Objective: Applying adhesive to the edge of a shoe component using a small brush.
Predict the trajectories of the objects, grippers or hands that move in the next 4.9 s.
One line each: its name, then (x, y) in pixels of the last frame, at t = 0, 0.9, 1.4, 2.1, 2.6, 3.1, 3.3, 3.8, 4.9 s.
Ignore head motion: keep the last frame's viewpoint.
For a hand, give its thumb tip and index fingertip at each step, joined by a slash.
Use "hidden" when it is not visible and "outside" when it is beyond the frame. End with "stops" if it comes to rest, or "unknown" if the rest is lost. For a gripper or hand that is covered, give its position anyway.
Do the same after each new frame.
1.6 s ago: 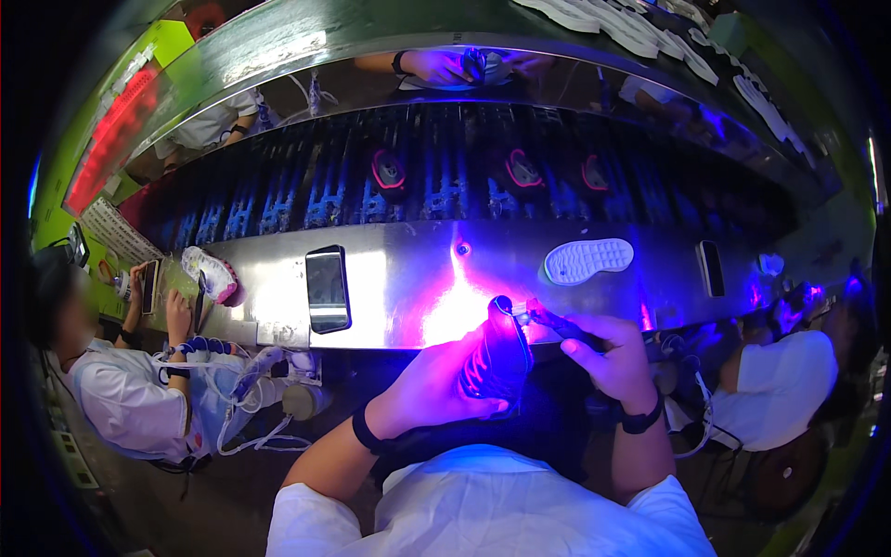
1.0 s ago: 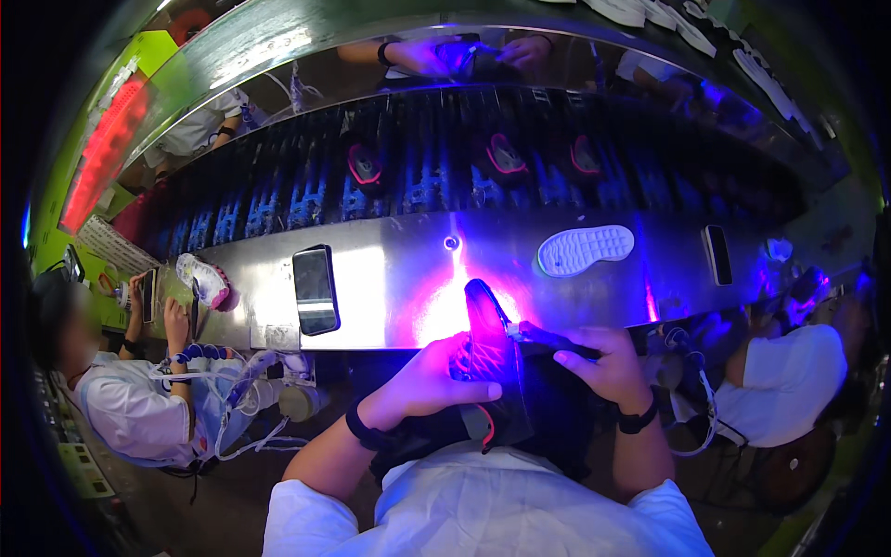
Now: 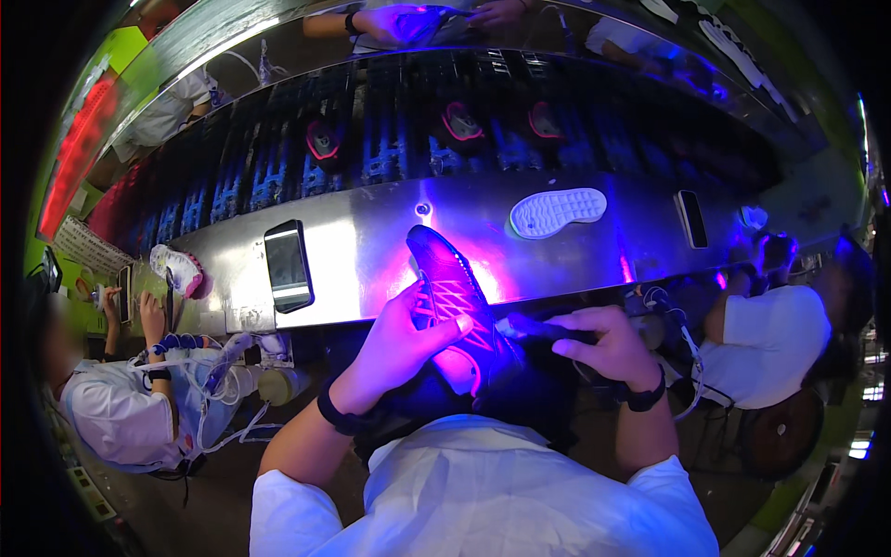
small adhesive brush: (543, 330) (563, 322) (532, 320) (551, 270) (569, 298) (607, 254) (615, 239) (634, 254) (538, 311)
black shoe upper with pink trim: (459, 313) (475, 326) (464, 332) (484, 309) (423, 242) (355, 140) (367, 130) (323, 138) (323, 138)
black shoe upper with pink trim: (544, 121) (544, 121) (544, 121) (544, 121) (544, 121) (544, 121) (544, 121) (526, 120) (429, 316)
left hand: (467, 323)/(459, 288) (447, 305)/(478, 310) (418, 324)/(480, 343) (469, 322)/(492, 287) (413, 211)/(420, 198) (370, 92)/(359, 98) (401, 63)/(395, 61) (532, 97)/(518, 100) (449, 334)/(425, 277)
right hand: (555, 352)/(548, 323) (584, 343)/(578, 312) (547, 337)/(538, 305) (549, 294)/(553, 266) (572, 326)/(572, 298) (603, 283)/(604, 263) (607, 266)/(608, 247) (629, 280)/(628, 259) (540, 330)/(541, 298)

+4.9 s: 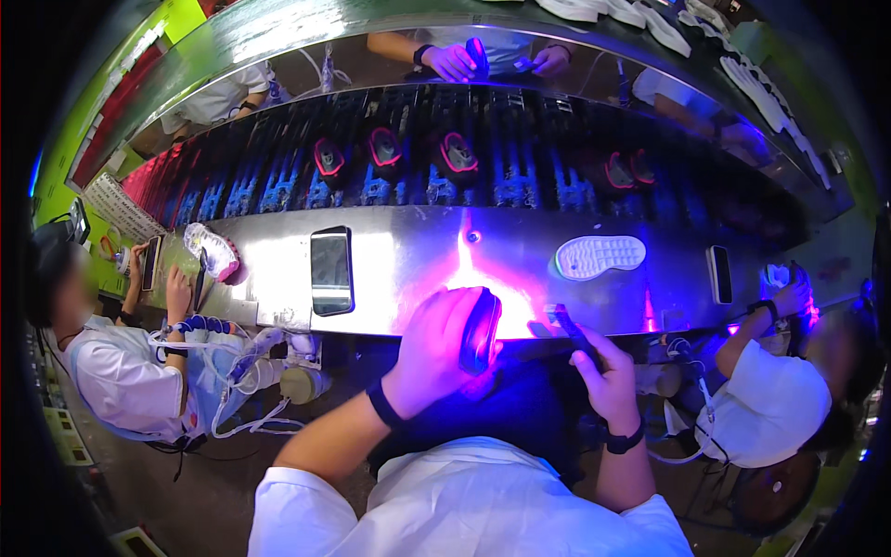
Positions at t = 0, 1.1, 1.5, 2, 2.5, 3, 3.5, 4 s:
small adhesive brush: (575, 336) (513, 343) (530, 379) (558, 379) (585, 386) (587, 328) (555, 303) (583, 328)
black shoe upper with pink trim: (476, 331) (457, 351) (462, 349) (485, 350) (518, 334) (513, 295) (494, 277) (513, 350)
left hand: (494, 349)/(482, 293) (460, 383)/(465, 351) (468, 386)/(476, 348) (509, 381)/(509, 339) (546, 353)/(538, 304) (539, 315)/(523, 252) (485, 310)/(482, 236) (519, 413)/(525, 331)
right hand: (576, 354)/(579, 324) (512, 357)/(508, 336) (530, 398)/(525, 373) (560, 395)/(553, 368) (579, 410)/(574, 382) (588, 347)/(590, 316) (557, 322)/(553, 303) (586, 353)/(580, 317)

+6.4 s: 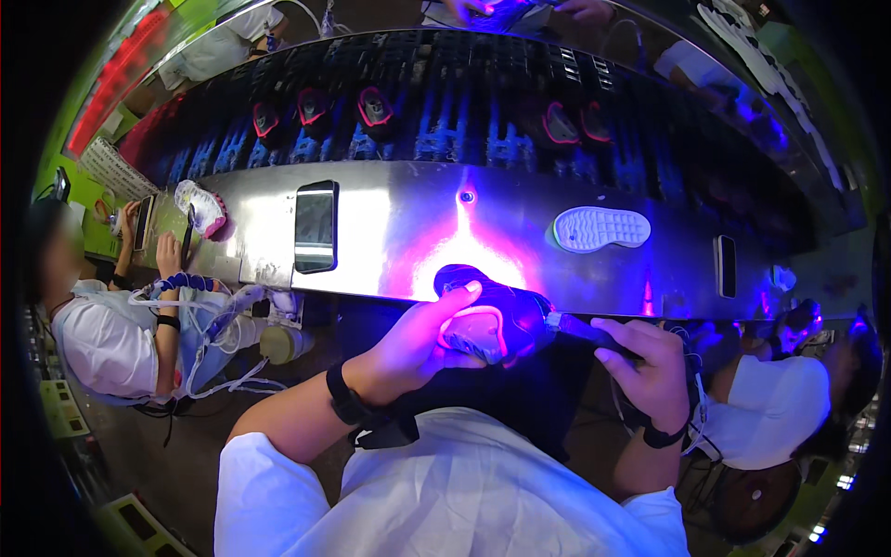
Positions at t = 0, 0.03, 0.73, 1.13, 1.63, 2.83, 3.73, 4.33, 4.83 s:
small adhesive brush: (585, 331) (586, 329) (553, 342) (539, 269) (584, 306) (640, 260) (665, 273) (606, 301) (500, 281)
black shoe upper with pink trim: (491, 317) (492, 318) (476, 329) (476, 333) (450, 216) (365, 102) stops
black shoe upper with pink trim: (560, 124) (560, 124) (560, 124) (560, 124) (560, 124) (507, 94) (428, 104) stops
black shoe upper with pink trim: (594, 123) (594, 123) (594, 123) (594, 123) (594, 123) (594, 123) (575, 163) (494, 277) (423, 305)
left hand: (476, 291)/(500, 306) (478, 290)/(503, 304) (434, 316)/(492, 342) (428, 363)/(469, 311) (448, 172)/(456, 176) (531, 59)/(517, 60) (586, 179)/(567, 142) (485, 311)/(497, 241) (437, 356)/(441, 316)
right hand: (598, 357)/(596, 321) (601, 353)/(600, 316) (551, 358)/(547, 325) (531, 307)/(538, 265) (582, 330)/(587, 300) (633, 282)/(634, 262) (661, 292)/(662, 272) (599, 326)/(604, 291) (506, 297)/(505, 270)

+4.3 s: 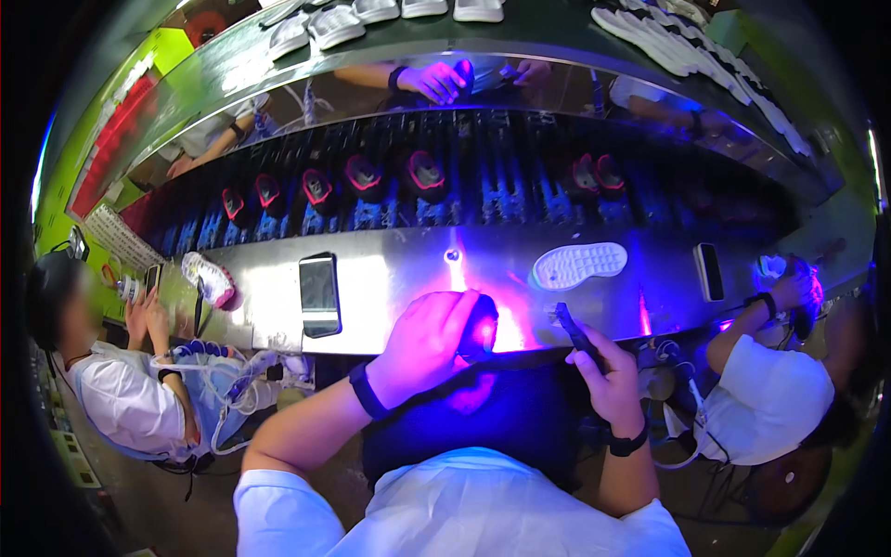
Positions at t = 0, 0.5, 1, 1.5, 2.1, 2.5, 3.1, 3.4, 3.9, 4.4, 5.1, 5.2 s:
small adhesive brush: (576, 334) (485, 330) (486, 347) (497, 372) (541, 399) (564, 364) (532, 299) (530, 302) (552, 349) (556, 357) (552, 387) (551, 397)
black shoe upper with pink trim: (473, 329) (441, 368) (446, 367) (446, 368) (469, 356) (496, 330) (487, 294) (469, 329) (488, 366) (495, 354) (471, 354) (464, 353)
left hand: (472, 357)/(472, 299) (438, 400)/(436, 366) (433, 397)/(439, 369) (443, 398)/(446, 360) (497, 380)/(484, 332) (522, 341)/(505, 292) (461, 316)/(454, 251) (454, 363)/(447, 292) (488, 415)/(496, 347) (500, 360)/(497, 331) (472, 366)/(460, 332) (461, 361)/(453, 334)
right hand: (573, 357)/(573, 326) (492, 343)/(488, 320) (490, 364)/(487, 340) (503, 391)/(498, 365) (541, 419)/(534, 390) (560, 382)/(563, 353) (527, 318)/(529, 292) (532, 321)/(529, 291) (554, 370)/(549, 340) (561, 372)/(553, 346) (560, 405)/(547, 377) (559, 414)/(549, 384)

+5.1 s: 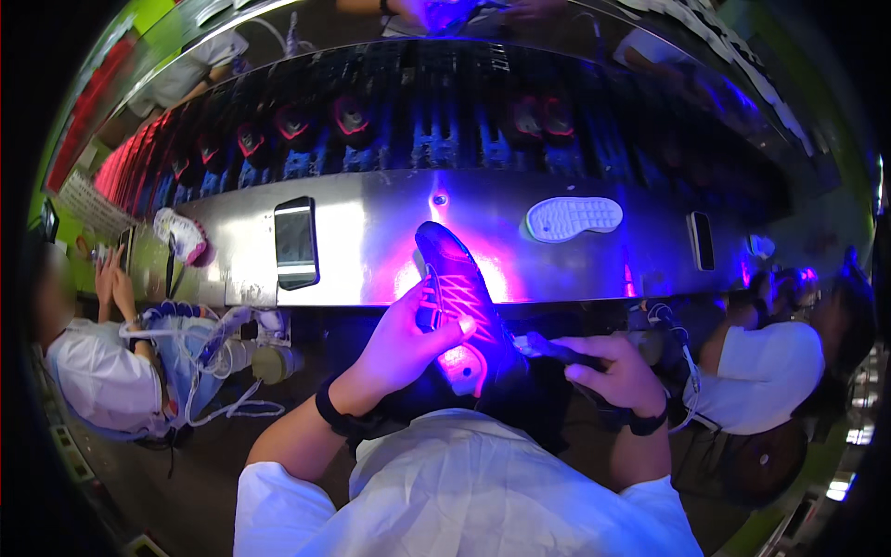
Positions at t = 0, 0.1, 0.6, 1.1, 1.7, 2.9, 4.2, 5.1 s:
small adhesive brush: (560, 352) (558, 363) (550, 341) (549, 285) (557, 316) (572, 262) (624, 235) (651, 252)
black shoe upper with pink trim: (464, 309) (460, 306) (466, 321) (468, 305) (484, 323) (480, 297) (345, 114) (345, 114)
black shoe upper with pink trim: (525, 118) (525, 118) (525, 118) (525, 118) (525, 118) (525, 118) (476, 109) (403, 110)
left hand: (471, 326)/(456, 285) (459, 320)/(448, 287) (428, 303)/(455, 318) (440, 287)/(493, 325) (424, 304)/(474, 317) (479, 325)/(499, 267) (513, 77)/(495, 76) (549, 127)/(527, 105)
right hand: (567, 373)/(554, 340) (566, 383)/(556, 348) (565, 366)/(555, 327) (566, 307)/(555, 270) (554, 335)/(555, 298) (564, 293)/(568, 258) (621, 257)/(619, 236) (645, 274)/(646, 251)

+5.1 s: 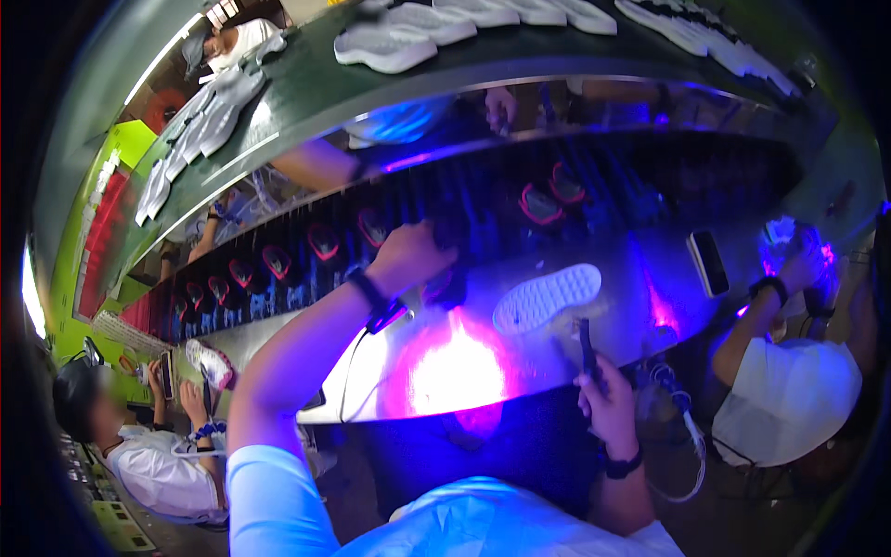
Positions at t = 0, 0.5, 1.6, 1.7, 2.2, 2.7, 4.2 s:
small adhesive brush: (588, 352) (503, 426) (423, 436) (423, 437) (439, 464) (471, 485) (420, 425)
black shoe upper with pink trim: (443, 272) (409, 427) (373, 449) (373, 450) (379, 458) (394, 456) (385, 436)
left hand: (450, 258)/(432, 237) (388, 430)/(395, 409) (381, 479)/(373, 458) (381, 479)/(374, 457) (393, 485)/(380, 454) (422, 475)/(395, 443) (386, 477)/(375, 426)
right hand: (580, 380)/(584, 352) (500, 447)/(501, 413) (426, 451)/(422, 427) (426, 452)/(422, 428) (444, 478)/(437, 453) (471, 502)/(465, 474) (423, 442)/(415, 408)

